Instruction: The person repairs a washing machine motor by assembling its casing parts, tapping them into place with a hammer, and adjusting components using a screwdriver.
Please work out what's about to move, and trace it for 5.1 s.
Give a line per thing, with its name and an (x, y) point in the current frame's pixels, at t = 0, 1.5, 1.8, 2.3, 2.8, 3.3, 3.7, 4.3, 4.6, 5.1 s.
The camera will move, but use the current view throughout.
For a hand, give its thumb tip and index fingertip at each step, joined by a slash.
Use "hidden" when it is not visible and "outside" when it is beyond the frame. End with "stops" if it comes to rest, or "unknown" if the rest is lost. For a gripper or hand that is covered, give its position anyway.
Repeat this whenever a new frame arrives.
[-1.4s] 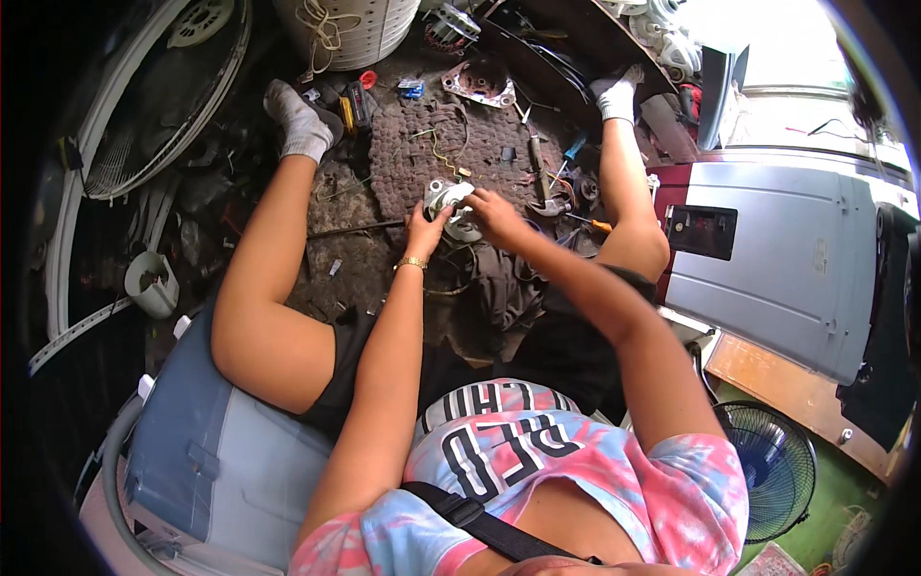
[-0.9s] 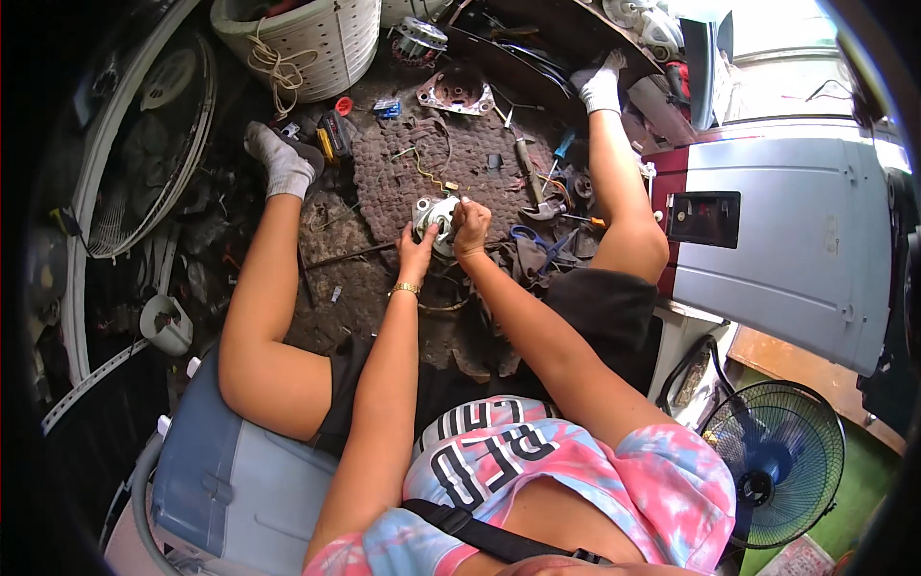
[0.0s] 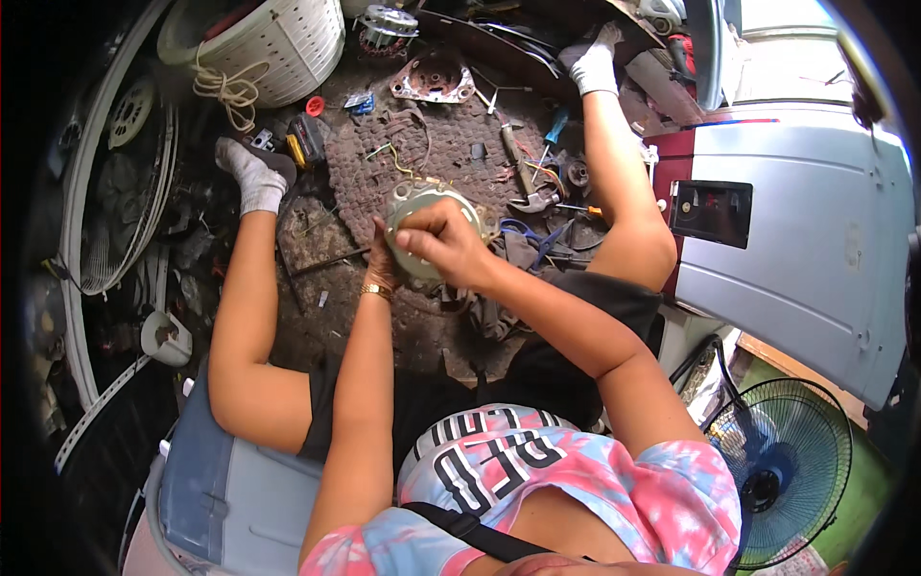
cream motor with wires: (432, 233) (426, 267) (418, 267) (411, 258) (384, 257) (371, 248) (360, 243) (426, 259) (435, 261) (420, 269)
claw hammer: (524, 180) (421, 222) (458, 194) (511, 216) (510, 217) (474, 276) (488, 296) (508, 327) stops
left hand: (376, 217)/(422, 214) (370, 267)/(402, 241) (364, 273)/(397, 246) (354, 266)/(385, 239) (338, 268)/(367, 237) (330, 266)/(355, 233) (324, 268)/(352, 234) (366, 257)/(397, 236) (373, 254)/(407, 236) (363, 259)/(397, 236)
right hand: (400, 235)/(424, 250) (428, 241)/(405, 216) (475, 235)/(461, 209) (514, 243)/(510, 213) (518, 249)/(519, 232) (477, 286)/(469, 272) (512, 264)/(511, 242) (452, 262)/(459, 242) (455, 255)/(485, 262) (452, 286)/(431, 277)

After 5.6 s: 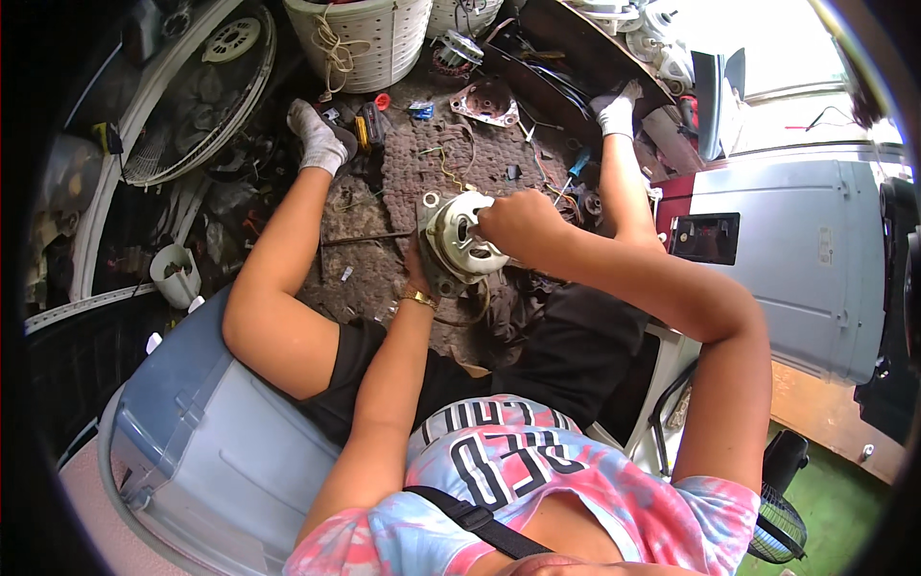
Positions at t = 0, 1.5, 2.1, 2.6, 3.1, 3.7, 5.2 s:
cream motor with wires: (466, 236) (465, 242) (470, 239) (469, 190) (491, 180) (477, 183) (477, 183)
long dark metal rod: (366, 238) (366, 238) (366, 238) (375, 213) (466, 133) (604, 510) hidden
right hand: (480, 239)/(497, 229) (505, 238)/(509, 239) (508, 188)/(503, 205) (483, 149)/(486, 171) (478, 177)/(475, 171) (527, 282)/(529, 245) (538, 191)/(542, 187)

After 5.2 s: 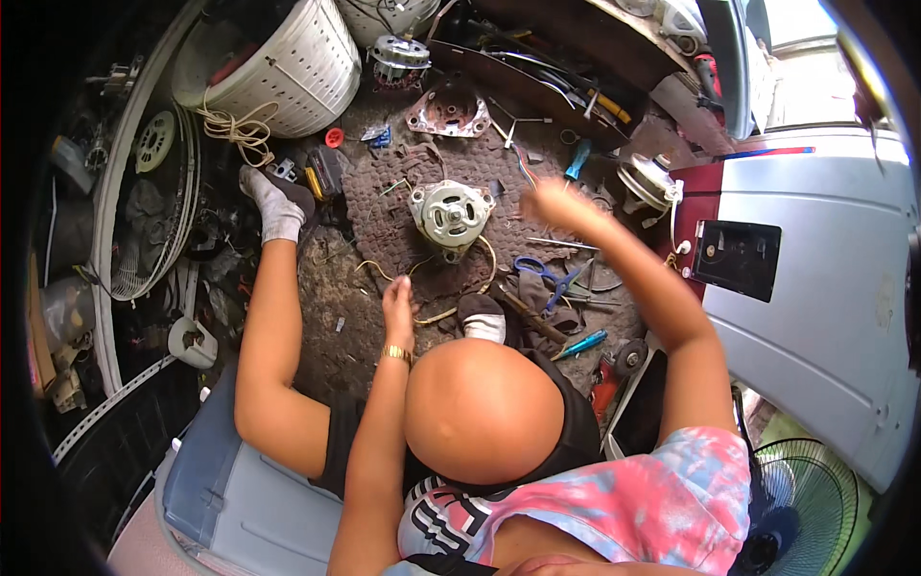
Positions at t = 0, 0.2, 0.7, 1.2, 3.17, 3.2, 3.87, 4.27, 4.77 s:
cream motor with wires: (452, 215) (452, 215) (462, 229) (486, 226) (447, 240) (445, 234) (446, 259) (464, 260) (478, 250)
claw hammer: (521, 308) (513, 301) (535, 274) (571, 254) (463, 303) (465, 303) (549, 209) hidden hidden
left hand: (404, 281)/(403, 279) (416, 219)/(401, 220) (434, 227)/(433, 232) (449, 212)/(463, 219) (400, 239)/(430, 230) (399, 239)/(429, 230) (399, 250)/(428, 246) (420, 253)/(439, 250) (447, 244)/(448, 237)
right hand: (520, 219)/(527, 210) (519, 322)/(521, 292) (543, 289)/(550, 266) (564, 269)/(568, 264) (491, 311)/(458, 290) (496, 314)/(462, 295) (554, 229)/(556, 218) (497, 285)/(482, 256) (505, 247)/(516, 267)

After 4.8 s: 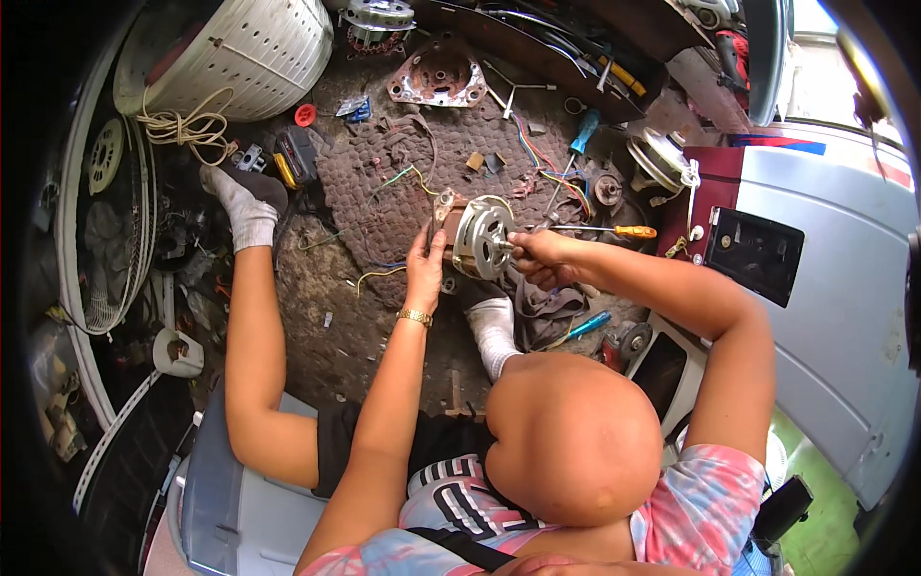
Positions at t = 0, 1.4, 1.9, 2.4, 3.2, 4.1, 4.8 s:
cream motor with wires: (476, 238) (463, 215) (473, 208) (469, 211) stops
silver motor cover with rotor: (380, 16) (380, 16) (380, 16) (380, 16) (380, 16) (375, 12) (374, 45)
left hand: (440, 231)/(440, 220) (423, 203)/(441, 206) (443, 218)/(433, 203) (446, 219)/(425, 204) (378, 164)/(379, 164) (370, 17)/(358, 34) (356, 56)/(376, 48)
right hand: (506, 234)/(519, 255) (469, 224)/(495, 215) (481, 201)/(477, 219) (470, 201)/(470, 225) (400, 64)/(409, 65) outside (376, 21)/(383, 23)

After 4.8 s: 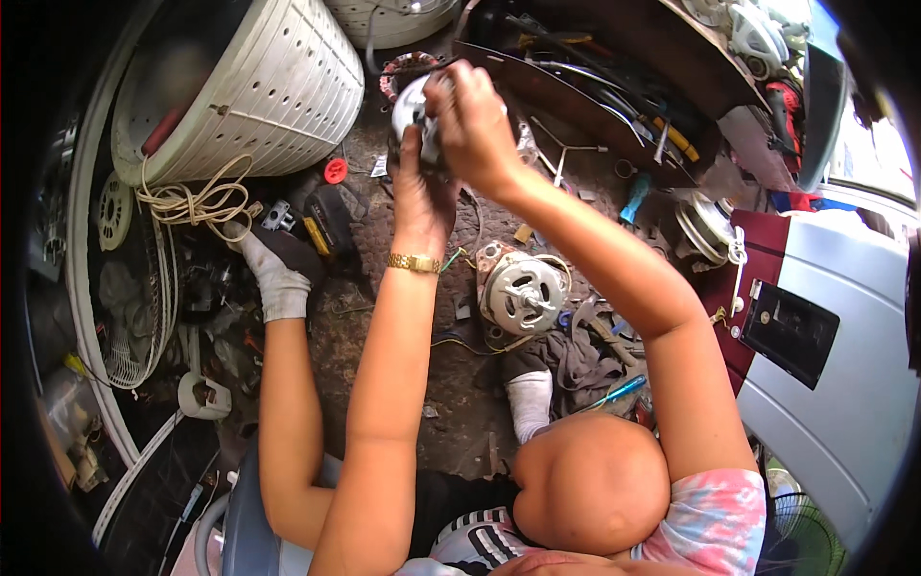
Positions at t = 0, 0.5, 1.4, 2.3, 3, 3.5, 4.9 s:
silver motor cover with rotor: (429, 118) (434, 210) (534, 113) (490, 125) (471, 131) (495, 139) (483, 130)
rusty motor end bracket: (521, 141) (521, 141) (479, 144) (469, 156) (491, 163) (497, 167) (475, 174)
stator with copper windings: (410, 75) (410, 75) (410, 75) (410, 75) (410, 75) (410, 75) (384, 205)
left hand: (409, 131)/(427, 111) (408, 239)/(418, 202) (457, 150)/(455, 148) (446, 158)/(445, 157) (467, 137)/(462, 145) (486, 129)/(477, 134) (382, 200)/(370, 199)
right hand: (431, 88)/(439, 89) (446, 233)/(436, 188) (549, 84)/(523, 73) (493, 97)/(485, 87) (460, 126)/(458, 96) (450, 83)/(466, 79) (497, 148)/(512, 134)

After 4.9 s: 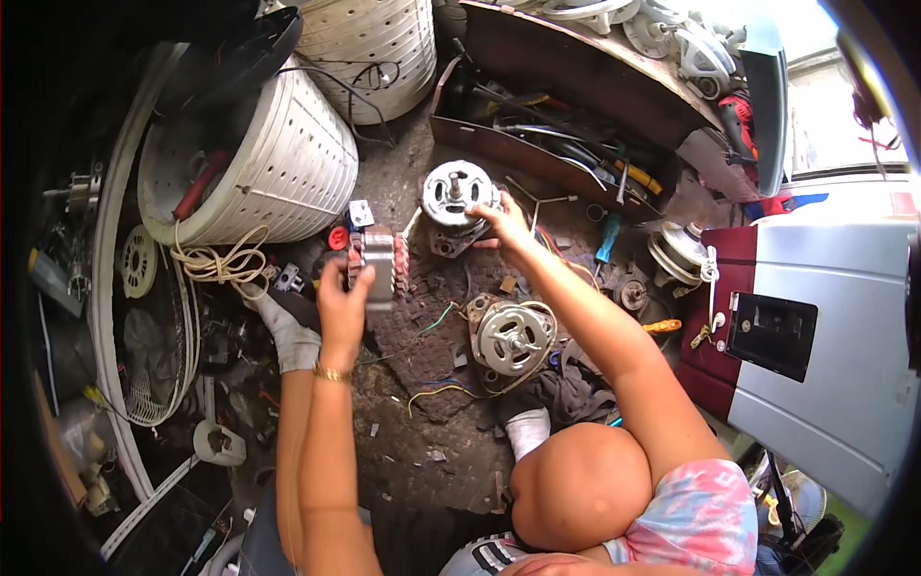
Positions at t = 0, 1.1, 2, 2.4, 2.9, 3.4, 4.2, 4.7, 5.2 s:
claw hammer: (587, 364) (587, 364) (587, 364) (587, 364) (587, 364) (589, 382) (655, 287) (569, 203) (569, 203)
silver motor cover with rotor: (458, 194) (383, 145) hidden hidden hidden hidden hidden hidden hidden
rusty motor end bracket: (455, 235) (392, 183) hidden hidden hidden hidden hidden hidden hidden
stator with copper windings: (377, 268) (481, 257) (401, 119) (411, 143) stops
orange-handled screwdriver: (655, 327) (655, 327) (655, 327) (655, 327) (655, 327) (655, 327) (655, 327) (655, 334) (616, 263)
left hand: (375, 264)/(365, 263) (450, 237)/(458, 227) (400, 178)/(377, 133) (388, 387)/(366, 359) (402, 486)/(388, 463) (411, 515)/(398, 493) (354, 512)/(338, 493) (334, 516)/(318, 499) (330, 531)/(316, 514)
right hand: (472, 209)/(485, 194) (529, 254)/(481, 211) (410, 137)/(440, 105) (614, 330)/(612, 314) (602, 407)/(607, 391) (580, 385)/(592, 368) (624, 261)/(638, 237) (626, 339)/(616, 328) (591, 279)/(583, 277)

